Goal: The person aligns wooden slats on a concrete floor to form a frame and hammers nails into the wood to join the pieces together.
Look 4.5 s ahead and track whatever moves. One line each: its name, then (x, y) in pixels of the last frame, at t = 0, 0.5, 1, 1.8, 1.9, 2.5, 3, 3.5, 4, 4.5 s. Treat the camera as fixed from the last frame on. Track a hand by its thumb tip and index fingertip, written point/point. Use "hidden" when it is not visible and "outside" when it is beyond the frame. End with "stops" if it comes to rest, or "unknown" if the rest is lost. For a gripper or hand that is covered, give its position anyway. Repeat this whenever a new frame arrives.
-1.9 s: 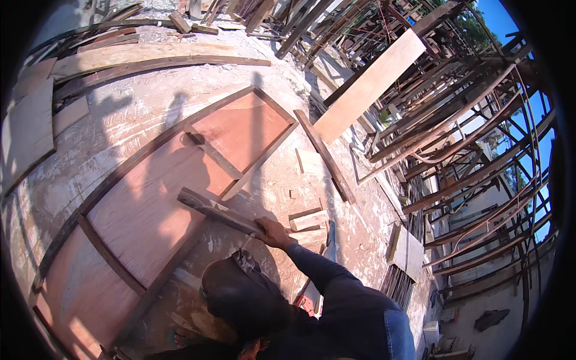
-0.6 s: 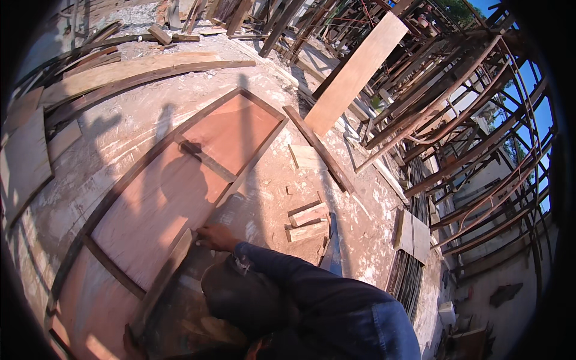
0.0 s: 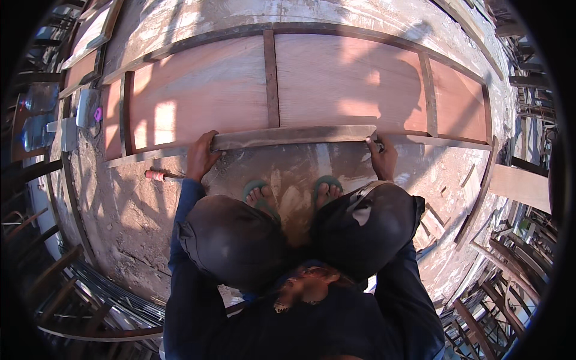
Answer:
short wooden slat: (293, 136) (295, 139) (303, 148) (292, 164) (291, 165) (300, 163) (299, 163) (291, 133) (291, 137) (292, 143)
left hand: (222, 153)/(217, 133) (220, 155)/(219, 135) (220, 163)/(218, 151) (233, 181)/(240, 162) (240, 182)/(247, 162) (249, 179)/(253, 165) (248, 176)/(250, 162) (242, 146)/(237, 129) (237, 147)/(239, 132) (242, 160)/(241, 141)
right hand: (369, 140)/(376, 135) (367, 142)/(375, 140) (374, 152)/(380, 143) (346, 173)/(347, 161) (344, 173)/(346, 162) (347, 168)/(346, 161) (350, 171)/(351, 156) (341, 134)/(347, 121) (344, 139)/(347, 128) (344, 141)/(345, 138)

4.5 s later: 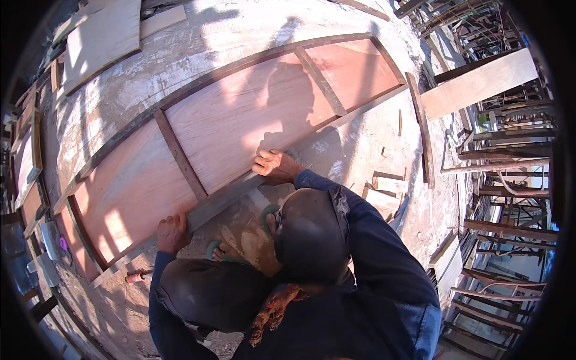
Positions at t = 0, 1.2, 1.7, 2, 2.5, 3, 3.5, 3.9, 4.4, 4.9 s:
plywood panel with wooden frame: (216, 130) (225, 142) (240, 125) (242, 121) (232, 128) (235, 123) (235, 121) (233, 119) (181, 152) (181, 152)
left hand: (191, 233)/(182, 218) (176, 147)/(161, 159) (174, 157)/(158, 156) (193, 143)/(178, 144) (217, 129)/(197, 125) (218, 125)/(201, 124) (219, 126)/(205, 124) (226, 139)/(210, 139) (243, 176)/(242, 162) (246, 176)/(245, 164)
right hand: (264, 172)/(262, 168) (356, 162)/(365, 166) (319, 98)/(328, 94) (331, 90)/(338, 85) (305, 118)/(304, 100) (280, 162)/(276, 153) (280, 162)/(276, 152) (280, 158)/(274, 148) (263, 166)/(256, 152) (253, 164)/(245, 154)

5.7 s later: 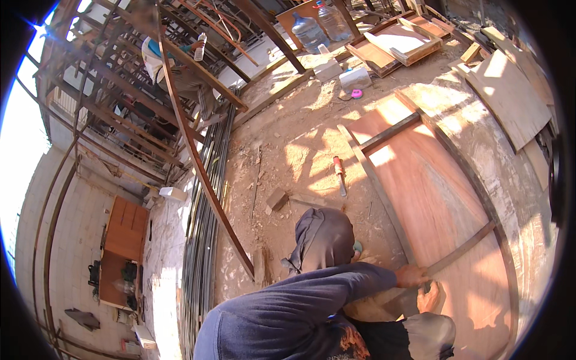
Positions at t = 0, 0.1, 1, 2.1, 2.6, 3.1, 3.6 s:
left hand: (420, 284)/(426, 279) (420, 285)/(429, 279) (420, 286)/(426, 280) (411, 280)/(410, 278) (385, 284)/(388, 286) (382, 284)/(385, 286) (379, 286)/(382, 287)
right hand: (423, 288)/(430, 283) (423, 287)/(431, 284) (440, 313)/(449, 310) (410, 308)/(408, 306) (405, 299)/(406, 298) (418, 294)/(421, 296) (418, 295)/(417, 301)

